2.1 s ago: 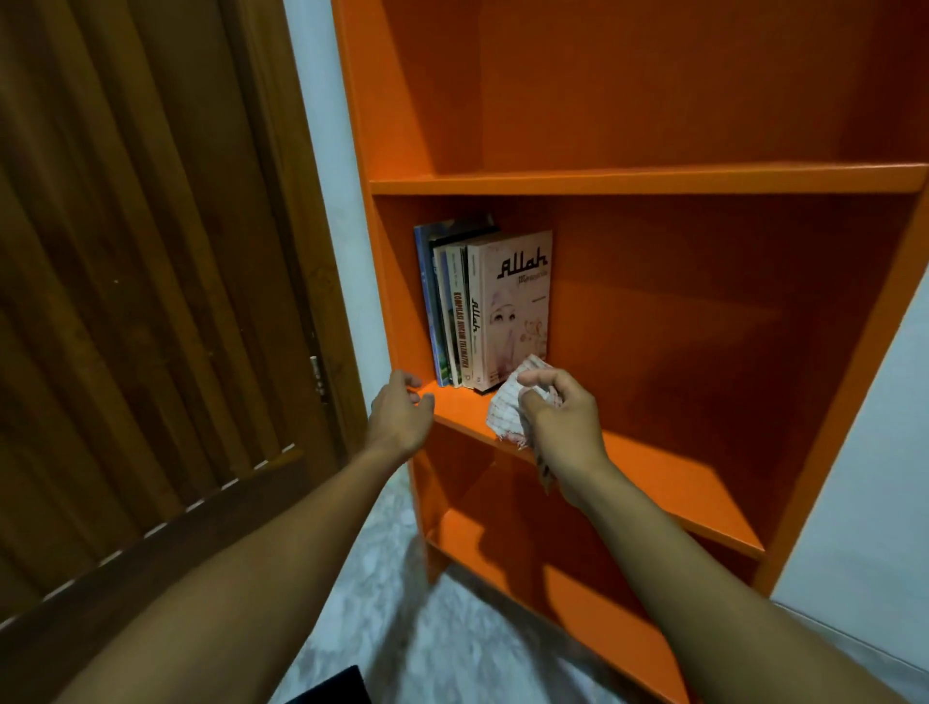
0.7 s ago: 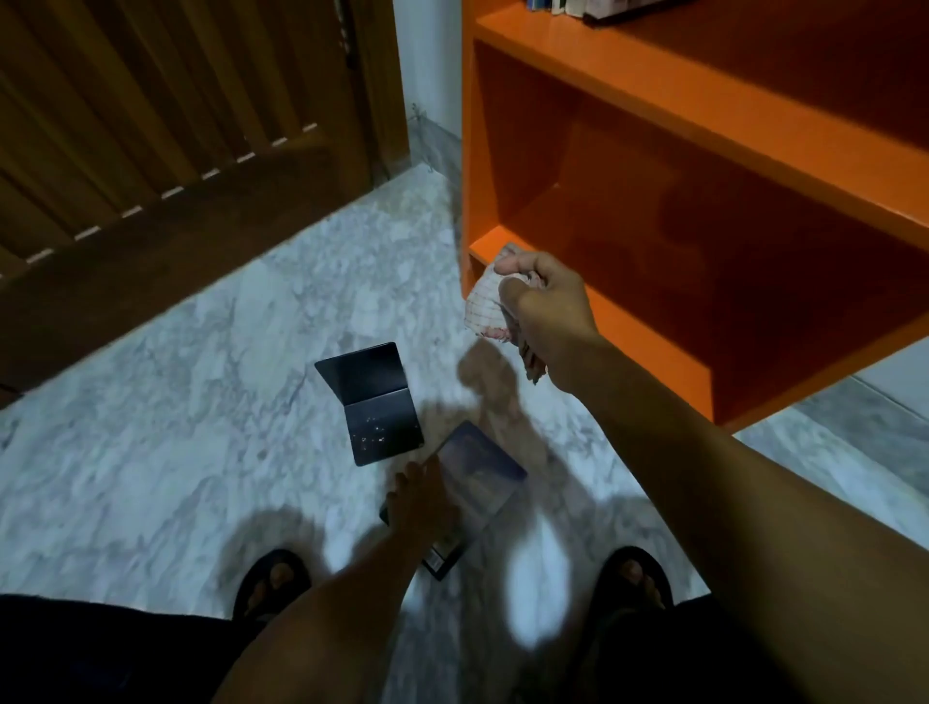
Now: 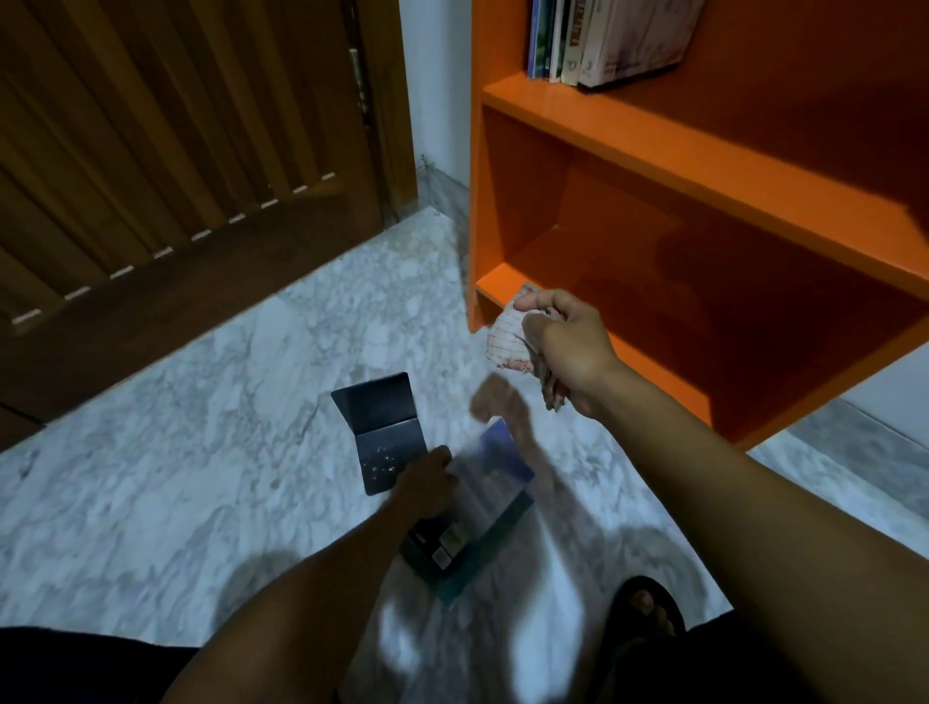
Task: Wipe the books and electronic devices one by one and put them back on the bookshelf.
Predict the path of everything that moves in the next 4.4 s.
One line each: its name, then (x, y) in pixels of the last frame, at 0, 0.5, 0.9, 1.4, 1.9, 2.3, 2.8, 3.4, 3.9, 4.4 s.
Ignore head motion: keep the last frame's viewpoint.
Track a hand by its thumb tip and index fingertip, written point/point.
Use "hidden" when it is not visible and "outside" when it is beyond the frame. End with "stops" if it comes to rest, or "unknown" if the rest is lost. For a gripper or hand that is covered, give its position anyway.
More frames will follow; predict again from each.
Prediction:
white and red checked cloth: (515, 338) (577, 259) (506, 186) (378, 368) (560, 213) (435, 270) (391, 413) (519, 311) (423, 374) (544, 263)
blue Sang Pemimpi book: (472, 494) (425, 299) (421, 314) (327, 220) (392, 329) (404, 318) (318, 272) (421, 296) (386, 312) (406, 361)
left hand: (455, 473)/(452, 476) (388, 285)/(394, 294) (372, 275)/(390, 301) (291, 228)/(311, 256) (363, 282)/(368, 325) (390, 313)/(414, 322) (294, 262)/(321, 265) (364, 291)/(344, 258) (394, 310)/(401, 303) (356, 280)/(357, 262)
right hand: (534, 324)/(517, 308) (580, 260)/(622, 204) (514, 219)/(501, 180) (424, 380)/(389, 371) (563, 184)/(538, 192) (410, 326)/(388, 268) (416, 440)/(374, 428) (465, 312)/(467, 274) (407, 400)/(407, 335) (567, 220)/(546, 203)

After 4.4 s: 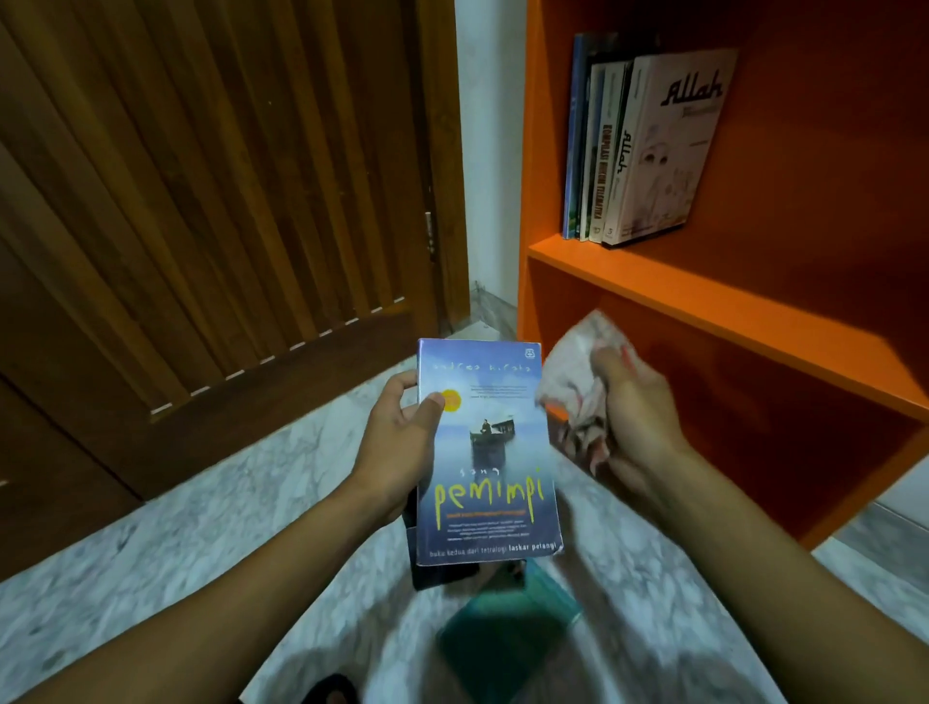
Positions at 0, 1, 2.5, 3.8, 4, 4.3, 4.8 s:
white and red checked cloth: (578, 380) (475, 526) (425, 493) (586, 336) (638, 258) (687, 236) (708, 257)
blue Sang Pemimpi book: (486, 450) (398, 390) (395, 381) (526, 258) (573, 175) (646, 163) (678, 156)
left hand: (437, 391)/(438, 378) (342, 345)/(352, 333) (342, 345)/(349, 328) (474, 323)/(482, 307) (533, 241)/(531, 233) (609, 222)/(602, 220) (631, 220)/(636, 208)
right hand: (594, 350)/(578, 337) (478, 478)/(460, 485) (476, 504)/(434, 498) (588, 264)/(575, 261) (670, 187)/(668, 181) (722, 175)/(720, 175) (745, 197)/(742, 195)

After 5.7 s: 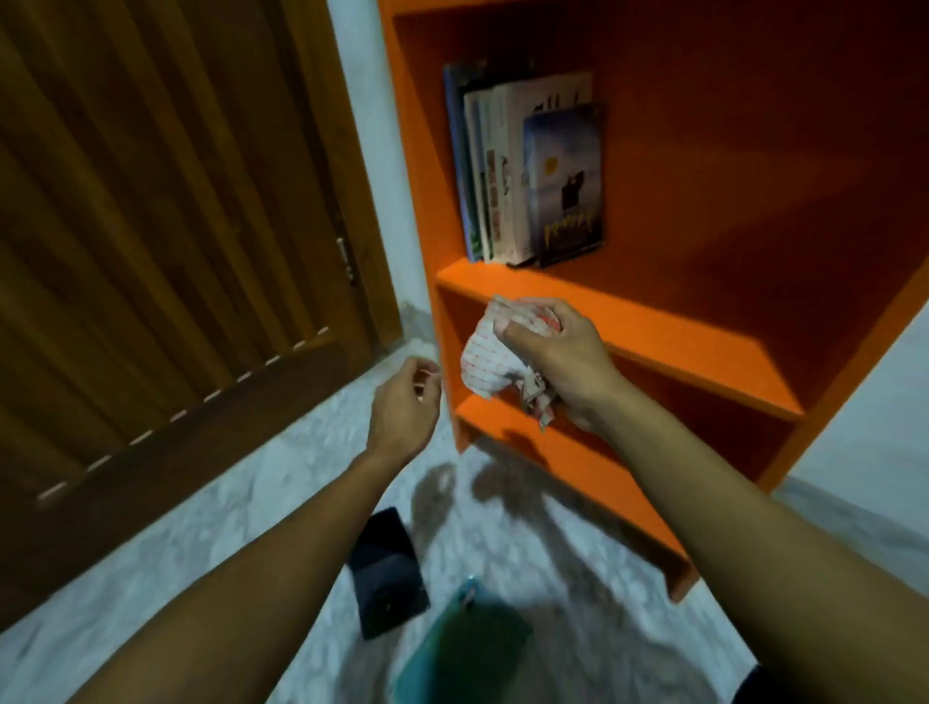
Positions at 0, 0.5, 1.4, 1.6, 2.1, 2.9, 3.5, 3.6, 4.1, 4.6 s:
white and red checked cloth: (501, 356) (447, 472) (480, 479) (489, 491) (476, 505) (470, 362) (377, 533) (386, 526) (450, 386) (360, 491)
teal Arbitrase Online book: (464, 650) (462, 665) (428, 566) (387, 498) (377, 481) (382, 517) (295, 478) (288, 474) (395, 538) (326, 488)
left hand: (434, 373)/(435, 371) (443, 649)/(420, 618) (404, 552)/(400, 558) (363, 475)/(367, 483) (350, 454)/(358, 448) (356, 451)/(381, 447) (269, 439)/(292, 433) (261, 432)/(286, 430) (387, 459)/(409, 470) (310, 453)/(351, 446)
right hand: (494, 325)/(509, 312) (444, 450)/(448, 440) (473, 457)/(490, 444) (506, 469)/(502, 463) (441, 445)/(437, 421) (474, 384)/(456, 351) (402, 543)/(368, 550) (408, 519)/(381, 525) (424, 422)/(400, 385) (354, 582)/(329, 519)

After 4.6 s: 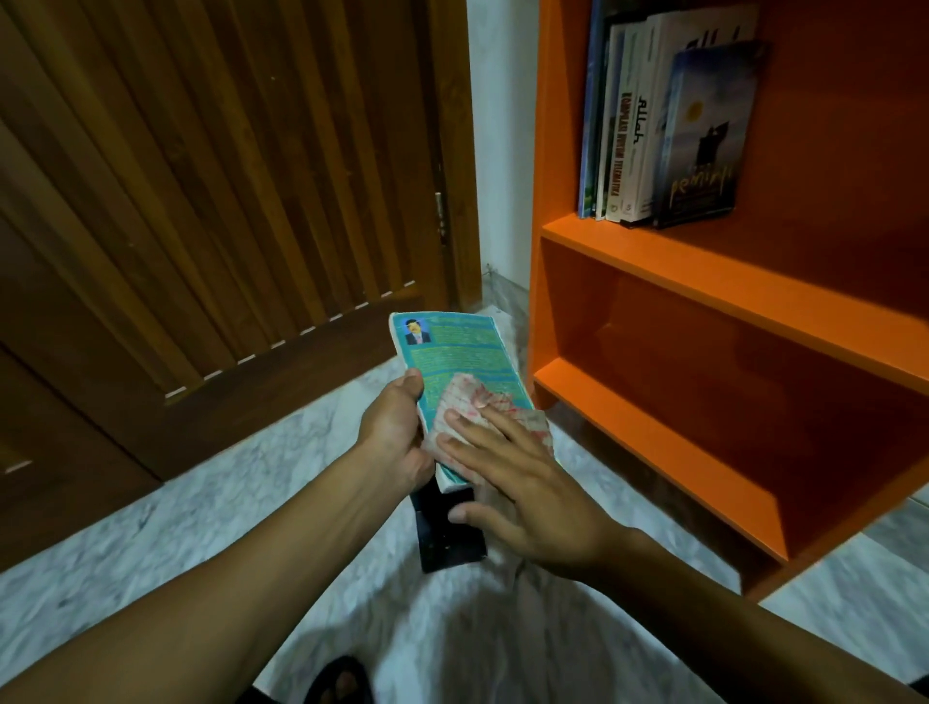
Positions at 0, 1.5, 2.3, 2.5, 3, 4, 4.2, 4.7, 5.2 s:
white and red checked cloth: (472, 411) (490, 460) (516, 383) (487, 437) (544, 373) (485, 512) (527, 474) (593, 366) (726, 192)
teal Arbitrase Online book: (462, 389) (475, 423) (487, 418) (437, 393) (461, 408) (401, 376) (439, 375) (536, 282) (667, 121)
left hand: (420, 375)/(455, 376) (450, 396)/(449, 375) (455, 361)/(462, 344) (400, 345)/(405, 335) (413, 339)/(424, 349) (342, 340)/(355, 343) (381, 322)/(396, 328) (476, 333)/(487, 302) (624, 183)/(626, 170)
right hand: (460, 492)/(440, 433) (475, 467)/(473, 442) (536, 430)/(509, 369) (522, 474)/(479, 432) (565, 323)/(555, 343) (485, 470)/(471, 468) (508, 416)/(519, 396) (594, 302)/(582, 292) (770, 141)/(774, 126)

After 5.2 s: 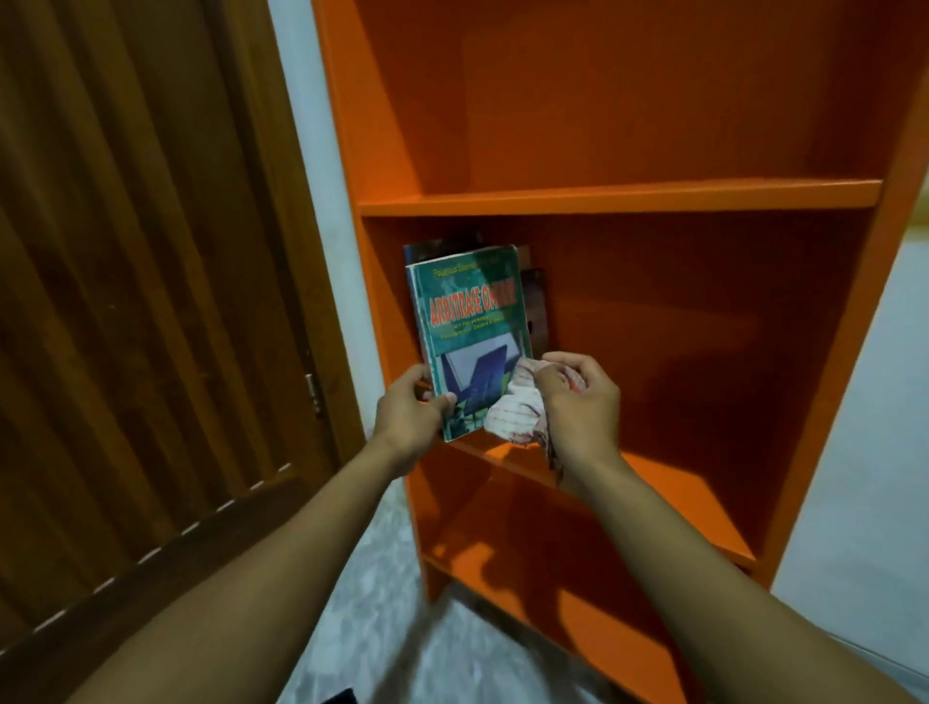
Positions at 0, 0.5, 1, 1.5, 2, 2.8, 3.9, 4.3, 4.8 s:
white and red checked cloth: (520, 408) (567, 414) (547, 435) (411, 542) (359, 605) (394, 561) (309, 612) (354, 628) outside
teal Arbitrase Online book: (473, 340) (523, 326) (530, 332) (519, 342) stops
black L-shaped bookend: (341, 697) (341, 697) (341, 697) (341, 697) outside outside outside (264, 686) (242, 675)
left hand: (448, 393)/(447, 383) (505, 382)/(498, 373) (488, 382)/(483, 374) (323, 579)/(323, 561) outside (215, 604)/(230, 618) (192, 593)/(220, 590) (253, 580)/(278, 578) (225, 576)/(247, 567)
right hand: (540, 368)/(539, 358) (581, 378)/(580, 370) (562, 399)/(562, 393) (406, 525)/(407, 528) (358, 587)/(357, 586) (396, 512)/(388, 507) (332, 604)/(308, 549) (362, 633)/(380, 551) outside

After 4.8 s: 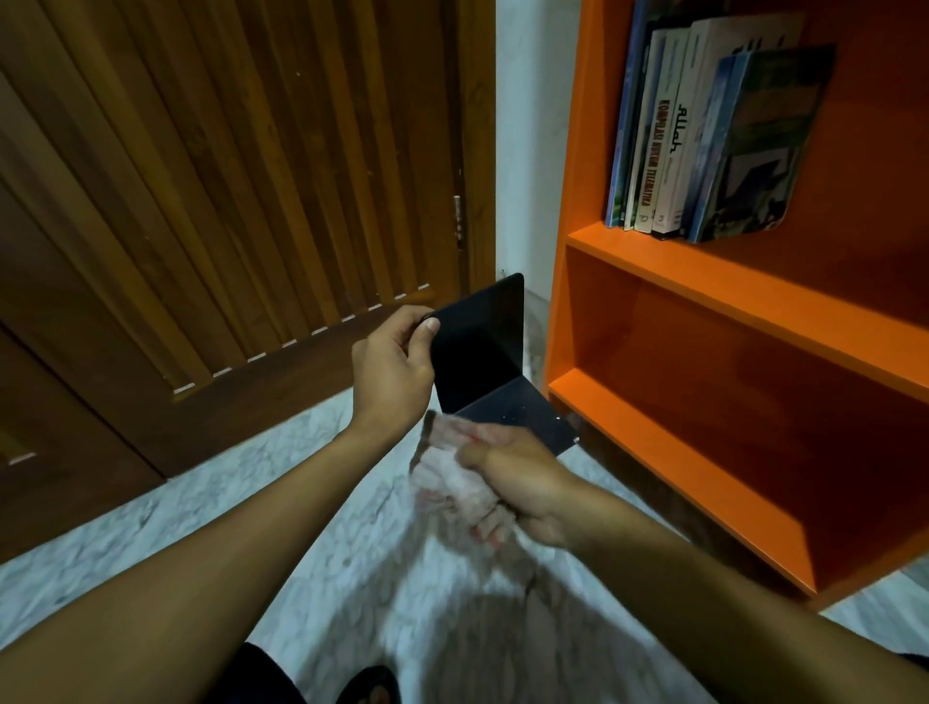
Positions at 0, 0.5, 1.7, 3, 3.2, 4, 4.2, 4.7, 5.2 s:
white and red checked cloth: (454, 476) (531, 398) (547, 491) (584, 365) (567, 323) (521, 434) (537, 345) (522, 458) (538, 445)
black L-shaped bookend: (491, 366) (491, 389) (473, 393) (496, 406) (514, 425) (442, 386) (483, 427) (423, 367) (462, 382)
left hand: (428, 319)/(444, 319) (441, 326)/(457, 326) (389, 331)/(408, 326) (444, 344)/(474, 339) (485, 340)/(521, 347) (381, 324)/(411, 325) (444, 339)/(461, 341) (346, 327)/(359, 318) (410, 351)/(405, 323)
right hand: (463, 464)/(436, 434) (533, 423)/(526, 392) (549, 422)/(526, 430) (615, 344)/(605, 328) (543, 339)/(552, 296) (548, 435)/(520, 422) (559, 376)/(536, 332) (531, 453)/(504, 446) (539, 402)/(530, 409)

